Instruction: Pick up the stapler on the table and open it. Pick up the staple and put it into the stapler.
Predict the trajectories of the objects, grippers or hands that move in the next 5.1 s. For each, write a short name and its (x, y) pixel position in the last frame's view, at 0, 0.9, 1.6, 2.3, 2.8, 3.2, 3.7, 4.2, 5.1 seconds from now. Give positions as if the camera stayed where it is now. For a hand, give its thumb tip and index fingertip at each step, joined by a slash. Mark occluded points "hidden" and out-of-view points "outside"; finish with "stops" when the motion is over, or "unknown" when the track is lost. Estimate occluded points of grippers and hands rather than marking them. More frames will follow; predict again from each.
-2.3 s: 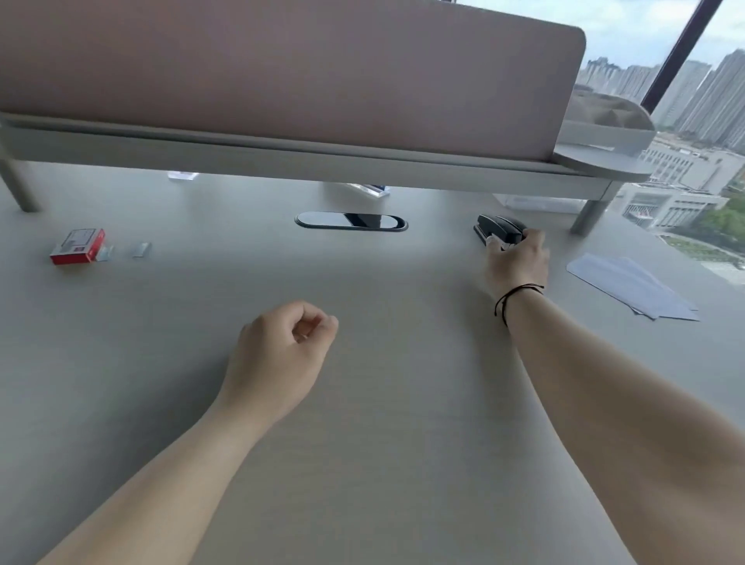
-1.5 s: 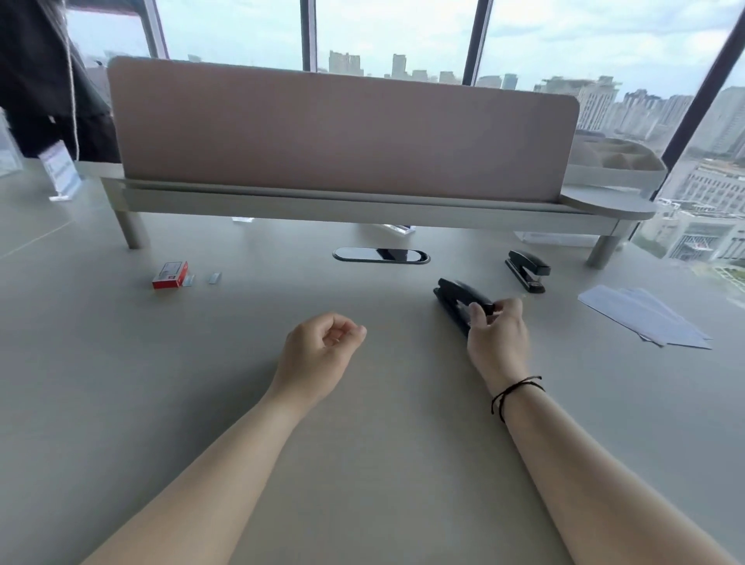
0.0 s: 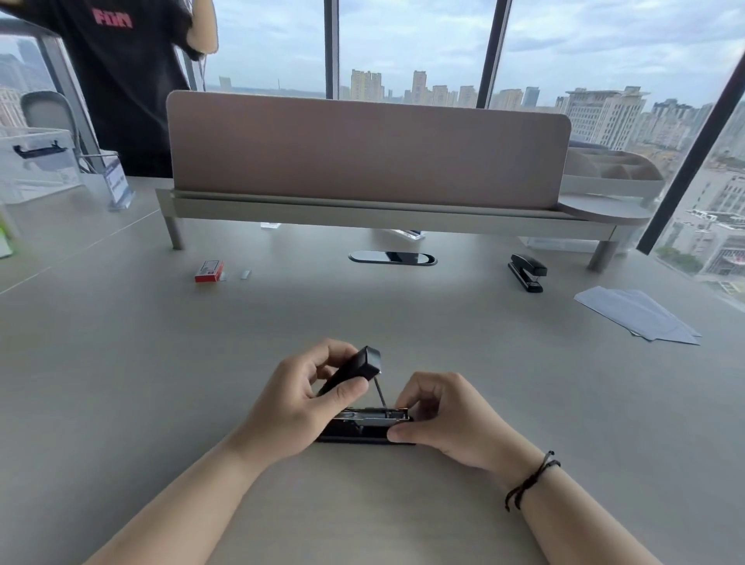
black stapler: (362, 414) (328, 421) (336, 438) stops
silver strip of staples: (246, 275) (246, 275) (246, 275) (246, 275) (250, 275) (268, 290) (315, 327) (358, 357) (368, 409)
left hand: (363, 383)/(364, 368) (248, 439)/(253, 414) (255, 322)/(255, 332) (201, 296)/(208, 303) (201, 296)/(209, 302) (211, 300)/(211, 299) (311, 344)/(303, 317) (362, 364)/(360, 359) (364, 411)/(360, 406)
right hand: (390, 434)/(401, 417) (393, 438)/(401, 417) (326, 354)/(338, 354) (232, 282)/(253, 264) (239, 274)/(250, 269) (239, 279)/(243, 286) (316, 316)/(308, 339) (368, 342)/(356, 360) (369, 414)/(369, 405)

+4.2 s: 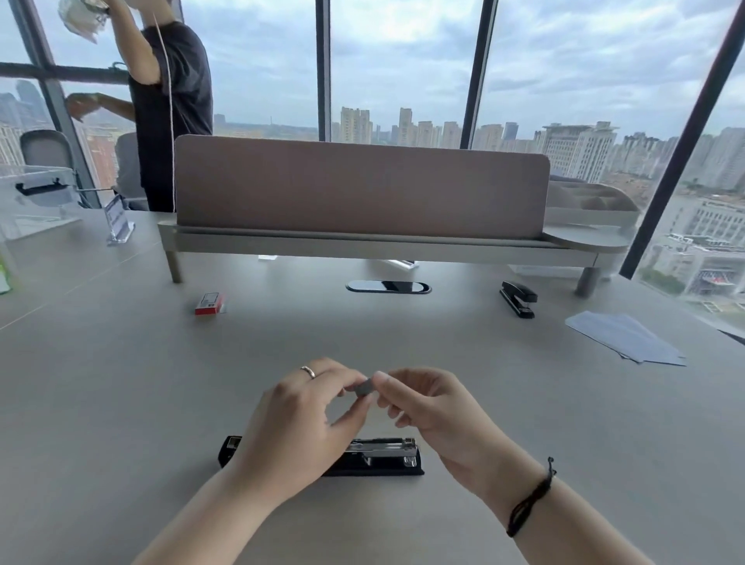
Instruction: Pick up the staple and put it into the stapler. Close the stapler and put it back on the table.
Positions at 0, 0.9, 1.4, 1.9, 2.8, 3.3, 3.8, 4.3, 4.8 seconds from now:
black stapler: (349, 457) (349, 457) (357, 460) (359, 456) (359, 455) (328, 456) (347, 451) (378, 447) (373, 452)
silver strip of staples: (363, 388) (372, 440) (369, 443) (371, 446) (371, 446) hidden hidden hidden hidden
left hand: (368, 395)/(366, 390) (369, 443)/(365, 437) (367, 445)/(359, 434) (358, 457)/(348, 453) (354, 464)/(362, 440) (251, 481)/(258, 446) (337, 427)/(338, 388) (387, 454)/(393, 426) (373, 458)/(377, 433)
right hand: (372, 373)/(361, 391) (374, 445)/(374, 436) (373, 451)/(373, 439) (384, 462)/(385, 442) (383, 463)/(386, 449) (382, 466)/(387, 454) (381, 469)/(387, 458) (383, 471)/(397, 443) (401, 434)/(410, 439)

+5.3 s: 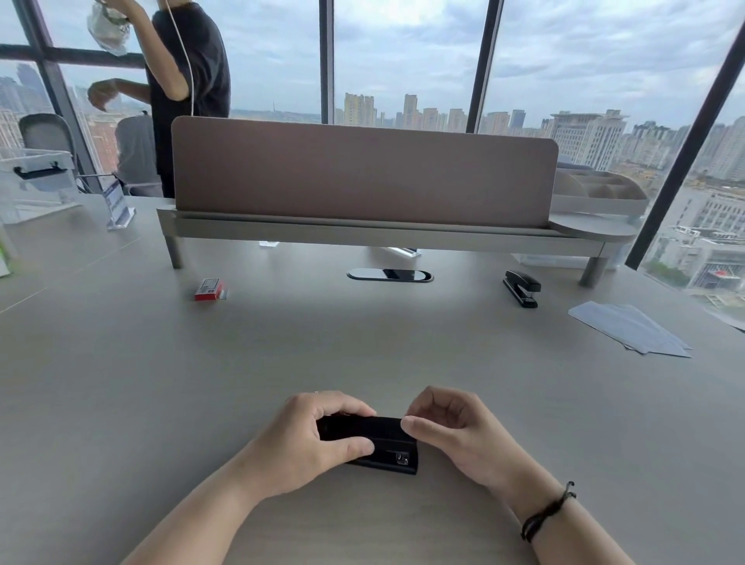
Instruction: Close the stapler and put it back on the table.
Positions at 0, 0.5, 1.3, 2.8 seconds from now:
black stapler: (370, 441) (363, 448) (368, 442) (496, 290)
left hand: (369, 443)/(375, 418) (326, 455)/(307, 440) (358, 502)/(371, 473) (492, 310)/(490, 312)
right hand: (399, 421)/(409, 430) (406, 485)/(406, 470) (376, 505)/(377, 492) (506, 313)/(503, 312)

